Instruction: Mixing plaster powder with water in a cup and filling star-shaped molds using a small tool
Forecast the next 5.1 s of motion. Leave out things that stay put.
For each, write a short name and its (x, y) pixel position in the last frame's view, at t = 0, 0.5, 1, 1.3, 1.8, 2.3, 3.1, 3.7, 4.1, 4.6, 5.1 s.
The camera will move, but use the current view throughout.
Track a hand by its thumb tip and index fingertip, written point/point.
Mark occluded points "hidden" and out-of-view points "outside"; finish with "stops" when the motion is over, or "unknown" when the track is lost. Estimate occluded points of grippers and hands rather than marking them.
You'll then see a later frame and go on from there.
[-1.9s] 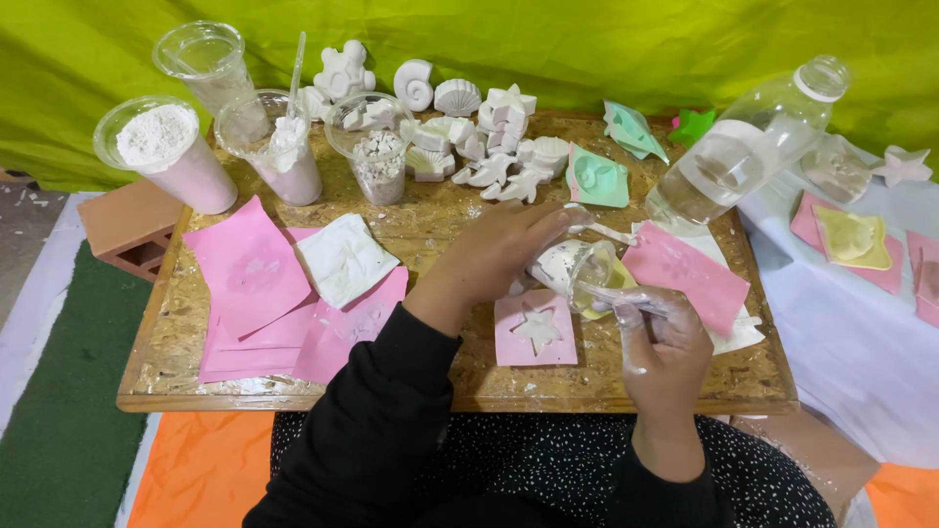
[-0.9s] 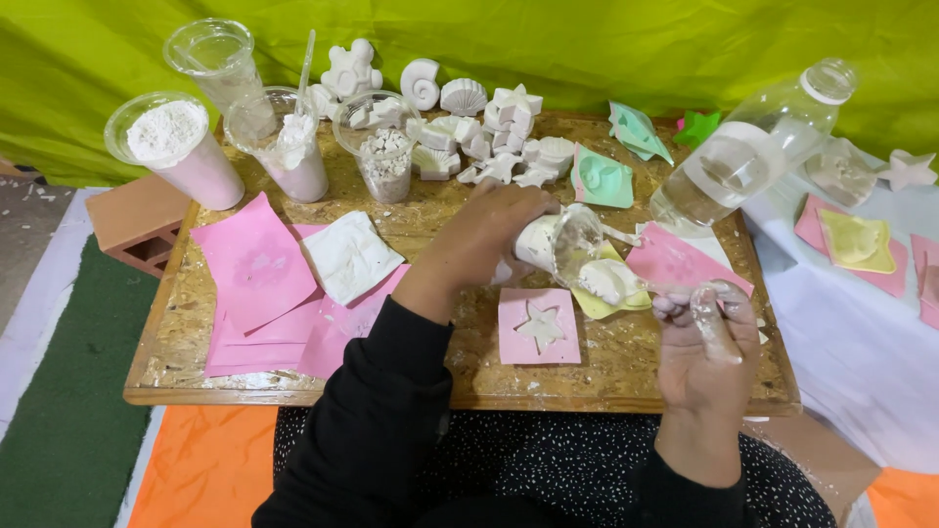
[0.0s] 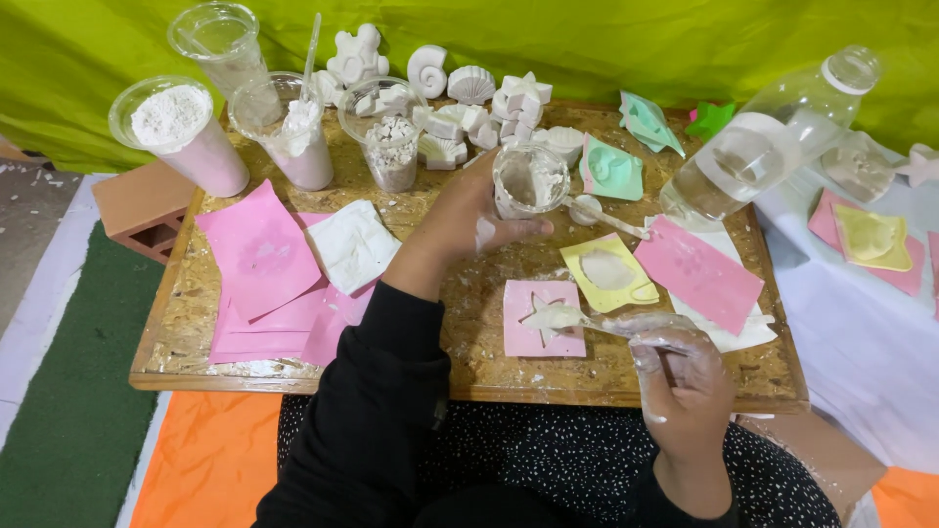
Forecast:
small clear plastic cup of wet plaster: (530, 182) (518, 202) (519, 223) (521, 221) (522, 225) (523, 222) (522, 222) (523, 222) (522, 220) (508, 205) (517, 198)
left hand: (552, 231)/(525, 186) (528, 256)/(526, 183) (517, 269)/(529, 196) (519, 268)/(531, 198) (517, 271)/(534, 195) (514, 272)/(530, 198) (516, 270)/(528, 197) (517, 269)/(530, 200) (521, 267)/(532, 197) (515, 252)/(513, 185) (508, 274)/(508, 234)
right hand: (638, 352)/(651, 336) (636, 353)/(649, 336) (631, 356)/(633, 344) (634, 358)/(639, 350) (626, 366)/(634, 352) (619, 363)/(614, 356) (618, 362)/(612, 356) (630, 356)/(629, 356) (638, 351)/(635, 344) (645, 347)/(646, 340) (647, 329)/(636, 309)

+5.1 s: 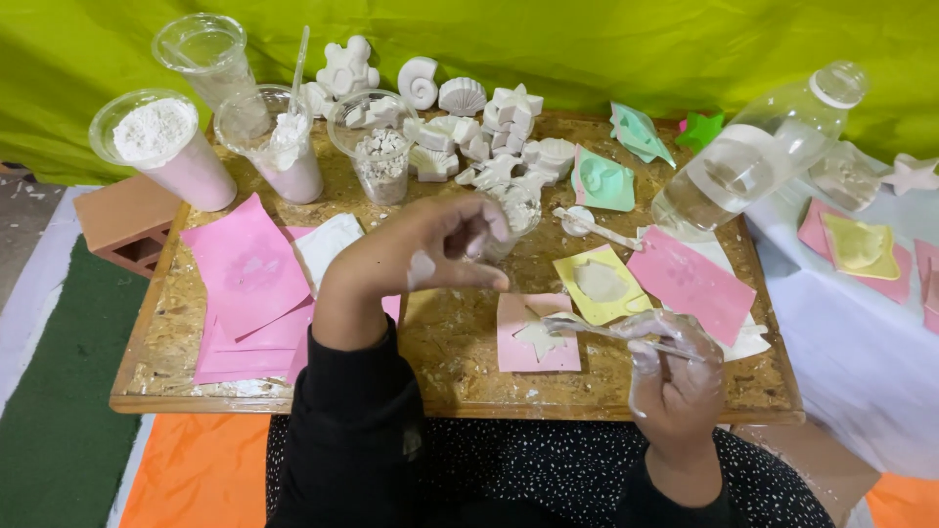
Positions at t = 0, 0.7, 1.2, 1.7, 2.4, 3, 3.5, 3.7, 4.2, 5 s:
clear plastic spoon: (599, 330) (596, 318) (598, 308) (593, 300) stops
plaster-coated white spoon: (600, 230) (600, 230) (603, 229) (628, 215) (601, 332) (594, 338) (589, 337) (592, 339) (591, 343) (599, 335)
left hand: (502, 290)/(501, 250) (592, 335)/(571, 318) (589, 330)/(581, 310) (584, 319)/(575, 307) (584, 318)/(564, 303) (579, 316)/(556, 303) (587, 321)/(559, 307) (579, 313)/(558, 305) (585, 317)/(561, 306) (589, 317)/(563, 307)
right hand: (643, 343)/(631, 323) (617, 329)/(618, 297) (638, 250)/(615, 232) (662, 237)/(657, 215) (641, 356)/(638, 337) (640, 357)/(624, 338) (631, 361)/(626, 342) (641, 360)/(624, 343) (641, 366)/(620, 343) (646, 362)/(639, 343)

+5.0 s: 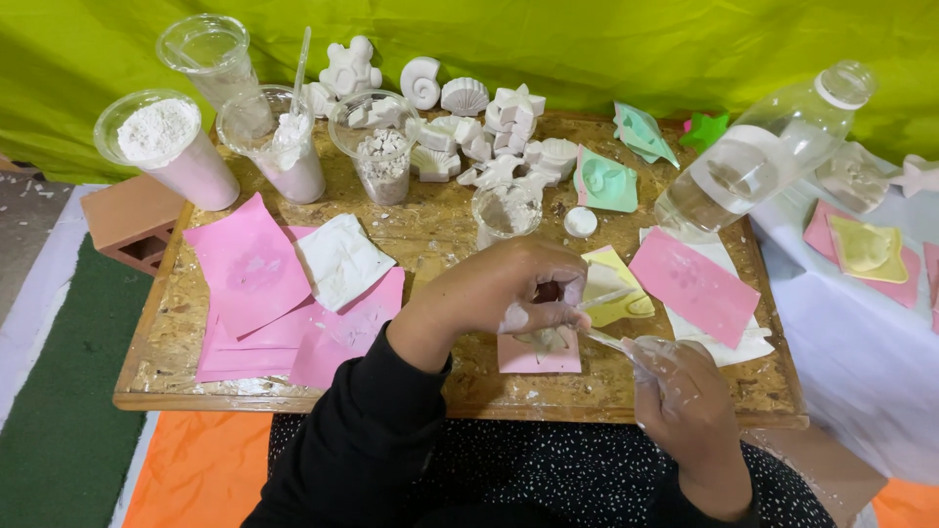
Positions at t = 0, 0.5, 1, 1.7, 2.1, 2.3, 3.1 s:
clear plastic spoon: (588, 304) (584, 296) (544, 203) (512, 171) (506, 168) (502, 170) (515, 168)
plaster-coated white spoon: (599, 337) (593, 344) (589, 340) (582, 343) (591, 337) (606, 333) (550, 216)
left hand: (587, 320)/(561, 309) (588, 317)/(555, 301) (559, 221)/(537, 220) (502, 164)/(487, 183) (509, 174)/(489, 183) (512, 181)/(492, 191) (524, 246)/(500, 150)
right hand: (646, 364)/(639, 346) (644, 370)/(624, 352) (645, 369)/(623, 345) (642, 368)/(618, 345) (652, 359)/(638, 343) (649, 354)/(645, 341) (617, 248)/(624, 210)

